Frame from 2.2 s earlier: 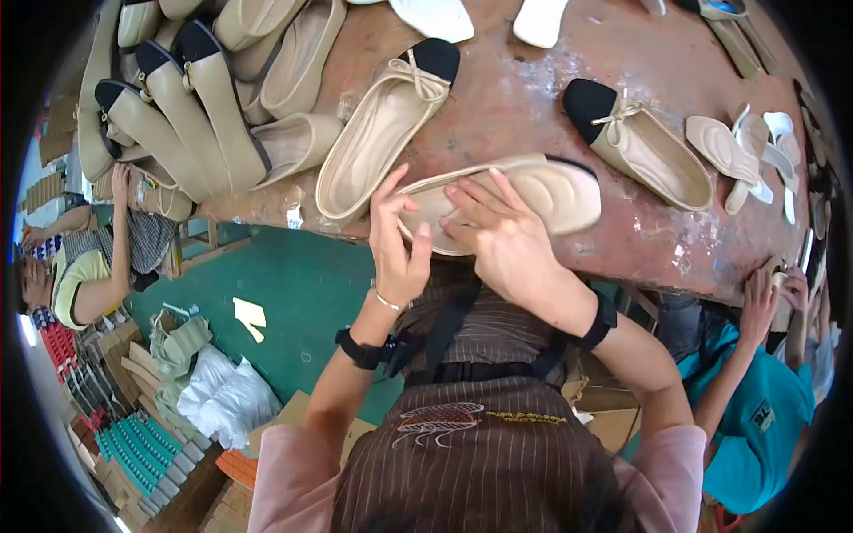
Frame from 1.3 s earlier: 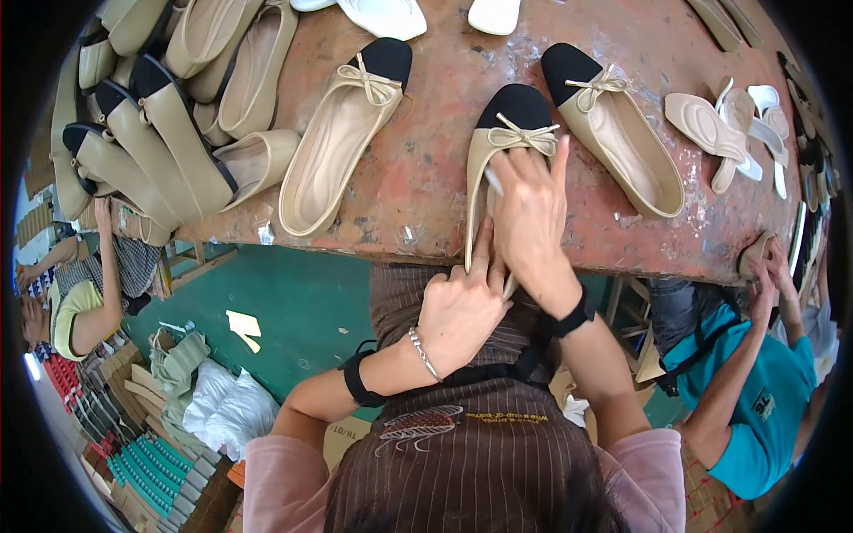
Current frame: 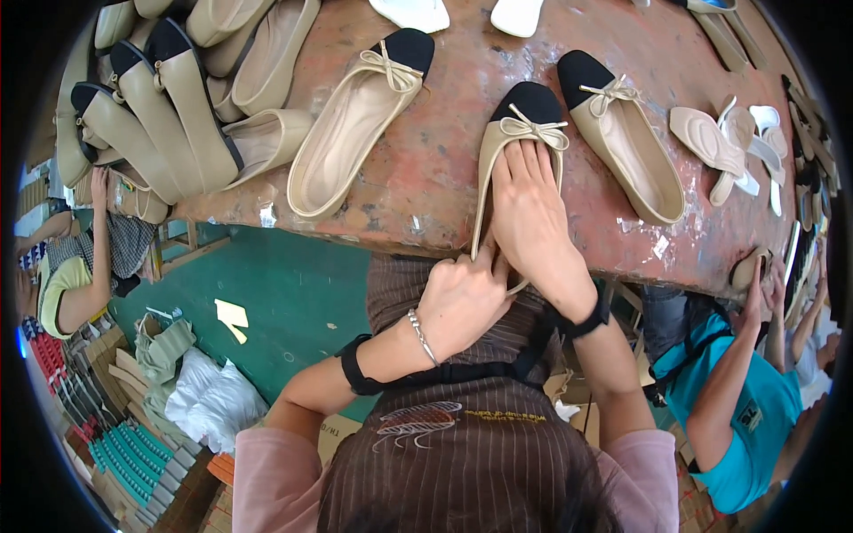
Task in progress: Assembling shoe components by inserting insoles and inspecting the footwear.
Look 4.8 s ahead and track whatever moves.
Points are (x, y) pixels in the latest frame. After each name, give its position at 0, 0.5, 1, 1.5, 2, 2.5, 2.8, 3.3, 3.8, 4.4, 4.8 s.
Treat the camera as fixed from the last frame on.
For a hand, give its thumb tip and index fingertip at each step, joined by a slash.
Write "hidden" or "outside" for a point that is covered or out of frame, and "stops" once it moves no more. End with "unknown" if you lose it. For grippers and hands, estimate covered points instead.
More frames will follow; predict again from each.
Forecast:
beige flat with black toe and bow: (520, 176) (523, 176) (524, 168) (347, 92) (351, 119) (356, 141) (357, 133) (347, 125) (338, 117) (331, 82) (345, 102)
beige flat with black toe and bow: (357, 124) (357, 124) (357, 124) (357, 124) (362, 142) (367, 156) (359, 150) (347, 141) (337, 133) (335, 105) (349, 130)
beige flat with black toe and bow: (622, 136) (622, 136) (622, 136) (620, 142) (406, 73) (357, 107) (359, 105) (351, 105) (343, 105) (329, 65) (348, 67)
beige flat with black toe and bow: hidden hidden hidden hidden hidden (678, 173) (646, 165) outside (358, 70) (333, 30) (355, 17)
beige flat with black toe and bow: hidden hidden hidden hidden hidden hidden hidden hidden outside (649, 34) (566, 148)
beige insole with white underside: hidden hidden (516, 195) (342, 103) hidden hidden hidden hidden hidden hidden hidden
left hand: (507, 298)/(493, 270) (505, 300)/(497, 261) (511, 286)/(511, 244) (334, 208)/(313, 196) (372, 215)/(312, 189) (370, 201)/(310, 183) (386, 193)/(309, 168) (393, 192)/(315, 157) (346, 184)/(277, 181) (358, 148)/(275, 150) (481, 201)/(436, 145)
right hand: (501, 201)/(502, 152) (503, 181)/(509, 150) (504, 167)/(510, 150) (657, 222)/(661, 209) (339, 201)/(345, 158) (606, 199)/(611, 171) (658, 225)/(664, 219) (354, 133)/(361, 57) (669, 33)/(673, 3) (660, 82)/(657, 81) outside

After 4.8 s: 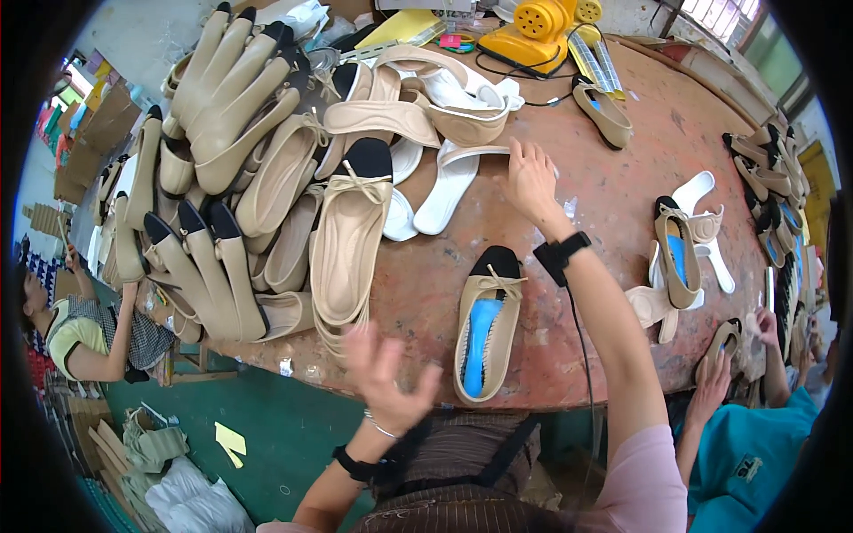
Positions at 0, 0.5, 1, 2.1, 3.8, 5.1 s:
beige flat with black toe and bow: (488, 324) (479, 323) (466, 331) (434, 375) (465, 354) (460, 348)
beige insole with white underside: (486, 149) (532, 233) (560, 267) (450, 382) (467, 345) (462, 349)
bunch of curled white insoles: hidden (556, 172) hidden (552, 233) stops
left hand: (433, 367)/(395, 335) (470, 401)/(461, 394) (442, 390)/(435, 380) (411, 413)/(337, 355) (455, 379)/(425, 347) (469, 405)/(419, 333)
right hand: (501, 164)/(511, 140) (553, 243)/(556, 248) (572, 275)/(568, 270) (414, 403)/(399, 385) (450, 400)/(494, 341) (466, 324)/(492, 285)

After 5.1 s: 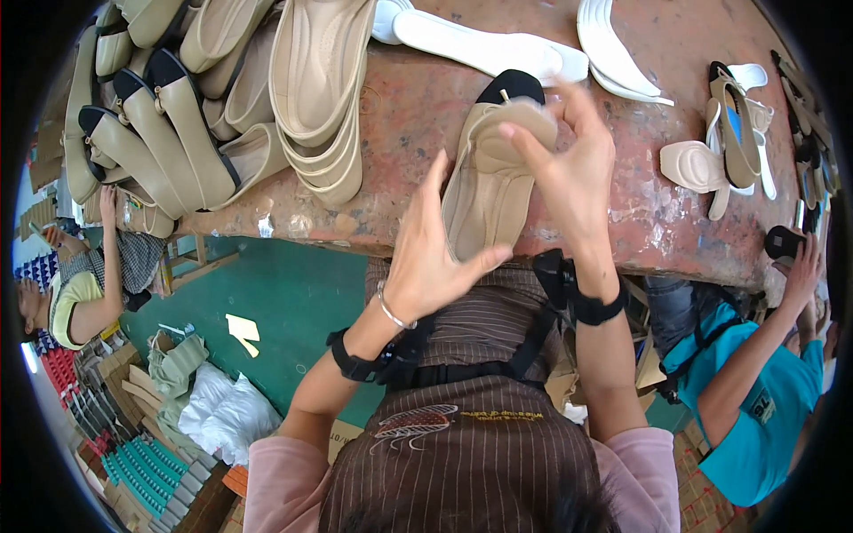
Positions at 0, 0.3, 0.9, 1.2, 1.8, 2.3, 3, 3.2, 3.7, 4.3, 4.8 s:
beige flat with black toe and bow: (493, 173) (496, 170) (501, 173) (501, 176) (485, 164) outside outside (338, 16) (302, 37) (317, 25) (319, 27)
beige insole with white underside: (496, 176) (495, 216) (489, 204) (485, 202) (477, 177) (312, 9) outside (333, 36) (293, 56) (304, 38) (303, 45)
left hand: (504, 255)/(437, 152) (498, 261)/(433, 184) (505, 265)/(436, 184) (501, 266)/(432, 186) (469, 257)/(437, 206) (314, 89)/(267, 65) (363, 80)/(306, 91) (344, 128)/(289, 145) (321, 130)/(242, 123) (320, 123)/(250, 108) (322, 123)/(252, 109)
right hand: (504, 139)/(538, 93) (494, 229)/(485, 185) (498, 153)/(508, 119) (483, 178)/(498, 138) (554, 167)/(534, 144) (708, 184)/(711, 167) (516, 209)/(503, 192) (513, 211)/(497, 194) (476, 214)/(473, 190) stops

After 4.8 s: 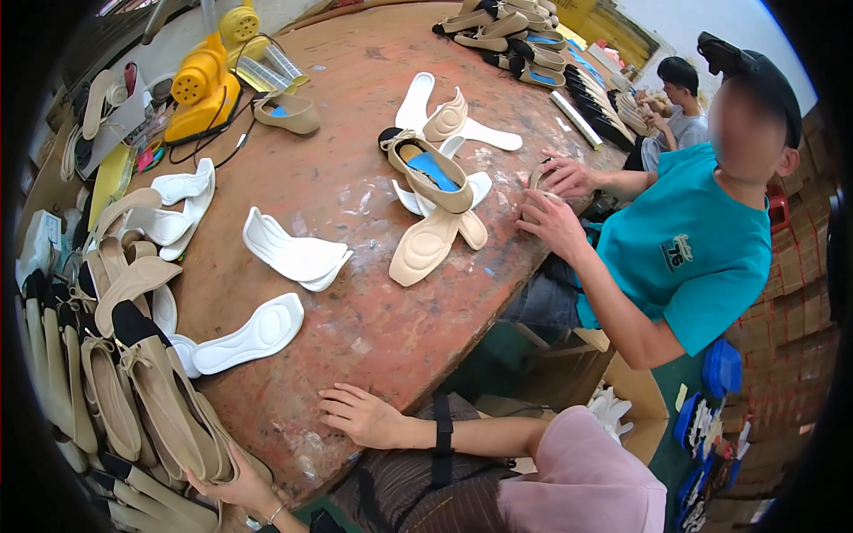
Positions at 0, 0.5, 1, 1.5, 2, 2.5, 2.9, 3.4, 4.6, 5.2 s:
beige flat with black toe and bow: (167, 393) (161, 379) (323, 422) (327, 425) (325, 427) (334, 426) (336, 428) (338, 425) stops
beige insole with white underside: (169, 410) (165, 392) (321, 433) (324, 434) (321, 445) (328, 448) (328, 450) (327, 439) stops
left hand: (220, 448)/(181, 466) (200, 446)/(196, 452) (327, 489)/(317, 484) (337, 462)/(266, 471) (337, 459)/(269, 478) (333, 459)/(264, 469) (342, 458)/(265, 472) (333, 458)/(265, 464) (333, 459)/(265, 464) (289, 467)/(280, 452)
right hand: (342, 426)/(326, 418) (349, 423)/(329, 415) (390, 371)/(373, 372) (333, 465)/(313, 466) (306, 454)/(300, 448) (321, 456)/(310, 453) (327, 460)/(312, 454) (336, 459)/(321, 450) (330, 457)/(318, 453) (338, 464)/(325, 458)

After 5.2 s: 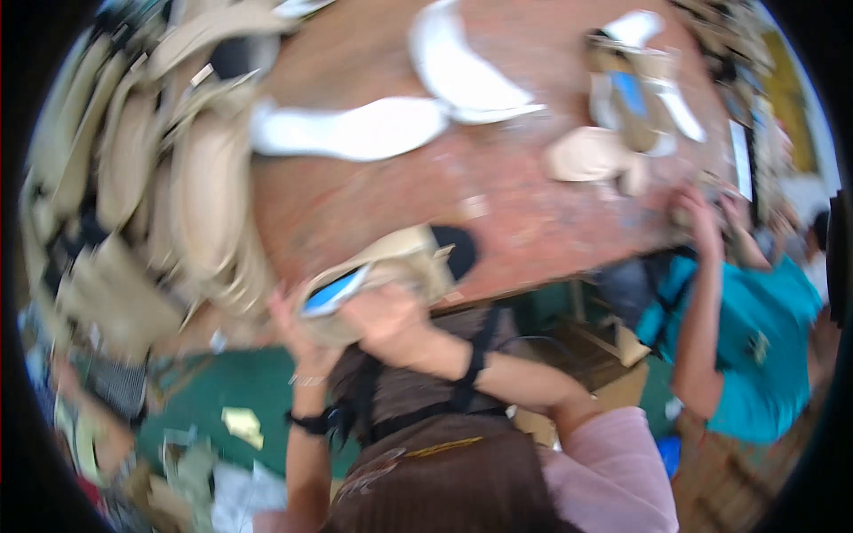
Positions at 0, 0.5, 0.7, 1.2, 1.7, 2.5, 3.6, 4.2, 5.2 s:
beige flat with black toe and bow: (386, 280) (360, 273) (354, 281) (382, 296) (382, 296) (383, 297) (383, 293) (388, 292) (373, 300)
beige insole with white underside: (367, 288) (347, 283) (341, 292) (366, 299) stops
left hand: (295, 298)/(293, 275) (332, 310)/(255, 283) (324, 310)/(260, 281) (344, 316)/(294, 267) (347, 315)/(318, 273) (349, 311)/(322, 259) (341, 308)/(321, 282) (350, 315)/(302, 281) (354, 326)/(304, 283)
right hand: (356, 322)/(346, 309) (342, 318)/(336, 303) (345, 339)/(338, 320) (414, 346)/(372, 300) (368, 327)/(322, 303) (434, 327)/(382, 300) (384, 322)/(379, 287) (357, 280)/(354, 274) (418, 291)/(414, 283)

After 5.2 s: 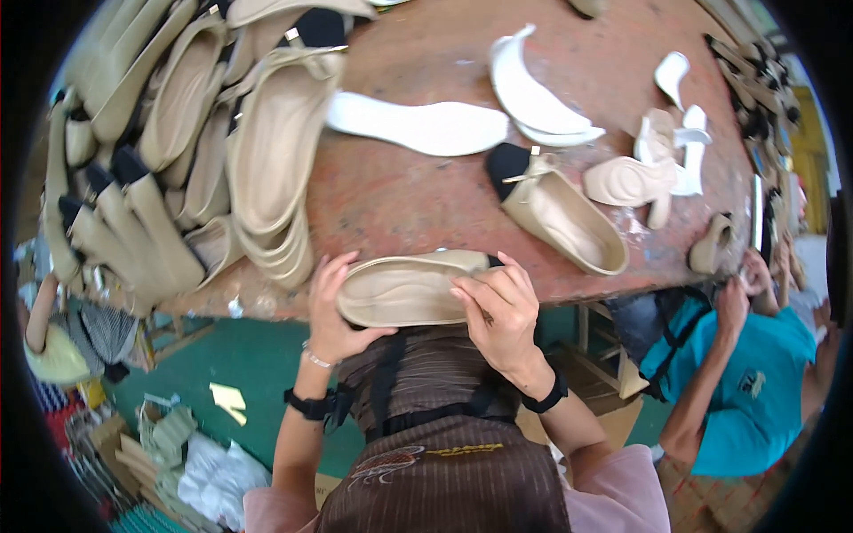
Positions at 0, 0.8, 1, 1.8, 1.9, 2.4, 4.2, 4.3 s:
beige flat with black toe and bow: (416, 289) (331, 198) stops
beige flat with black toe and bow: (557, 209) (491, 250) (478, 262) (444, 269) (445, 269) (443, 271) (445, 279) (446, 280)
beige insole with white underside: (408, 292) (329, 209) stops
beige insole with white underside: (569, 220) (484, 261) (466, 268) (416, 279) (413, 280) (403, 281) (415, 308) (415, 306)
left hand: (387, 313)/(351, 260) (352, 294)/(321, 256) (440, 335)/(432, 284) (399, 296)/(348, 264) (398, 295)/(348, 265) (395, 293)/(344, 267) (404, 320)/(394, 313) (404, 320)/(394, 309)
right hand: (463, 287)/(462, 278) (475, 321)/(487, 287) (471, 297)/(463, 286) (416, 263)/(414, 250) (418, 263)/(417, 251) (418, 281)/(409, 266) (436, 303)/(429, 294) (436, 303)/(429, 293)

